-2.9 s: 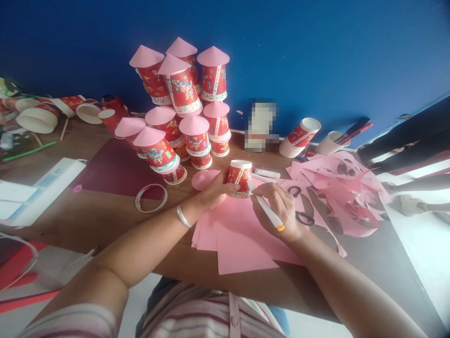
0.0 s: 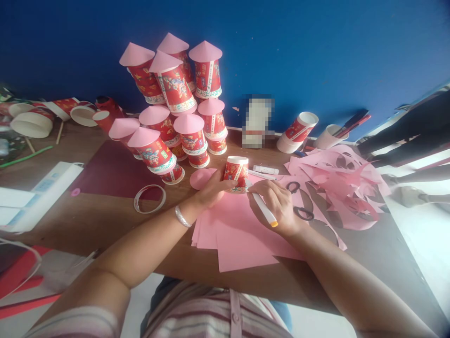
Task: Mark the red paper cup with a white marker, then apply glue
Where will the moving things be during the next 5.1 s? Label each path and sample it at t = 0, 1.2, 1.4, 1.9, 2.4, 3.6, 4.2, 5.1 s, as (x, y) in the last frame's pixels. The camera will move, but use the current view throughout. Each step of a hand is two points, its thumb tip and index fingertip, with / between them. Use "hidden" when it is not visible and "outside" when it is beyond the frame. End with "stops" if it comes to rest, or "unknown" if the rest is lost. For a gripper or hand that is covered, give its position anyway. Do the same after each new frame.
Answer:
left hand: (243, 181)/(241, 179) (247, 186)/(239, 172) (247, 185)/(240, 172) (244, 184)/(239, 175) (244, 183)/(240, 177) (250, 189)/(239, 173) (250, 189)/(238, 174) (245, 182)/(238, 170)

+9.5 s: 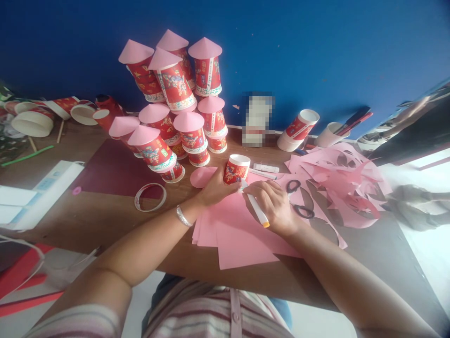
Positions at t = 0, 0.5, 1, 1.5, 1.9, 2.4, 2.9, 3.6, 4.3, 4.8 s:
left hand: (246, 183)/(236, 168) (247, 187)/(237, 169) (247, 187)/(237, 171) (246, 185)/(237, 169) (243, 183)/(237, 171) (241, 178)/(240, 173) (246, 183)/(241, 183) (243, 182)/(242, 176) unknown

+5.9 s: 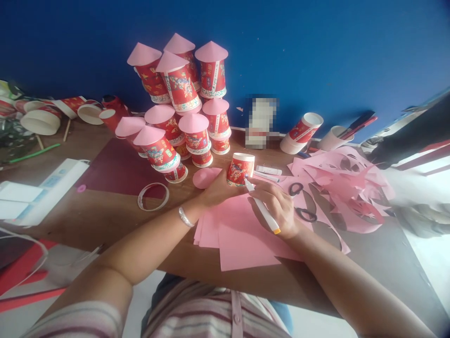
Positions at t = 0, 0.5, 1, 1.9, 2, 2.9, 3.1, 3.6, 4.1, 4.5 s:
white pen-like craft knife with yellow end: (264, 210) (266, 208) (264, 209) (264, 205) (264, 205) (278, 185) (275, 177) (275, 188) (270, 199) (268, 203)
left hand: (254, 189)/(249, 177) (253, 184)/(248, 174) (250, 182)/(244, 176) (251, 181)/(244, 170) (251, 181)/(245, 171) (249, 178)/(248, 169) (250, 179)/(248, 171) (250, 177)/(245, 166) (249, 177)/(240, 168) (248, 179)/(241, 170)
right hand: (253, 197)/(247, 194) (254, 195)/(250, 191) (252, 195)/(249, 193) (257, 194)/(247, 193) (256, 194)/(247, 191) (259, 178)/(255, 168) (262, 175)/(256, 166) (262, 188)/(255, 168) (255, 187)/(254, 185) (253, 188)/(250, 188)

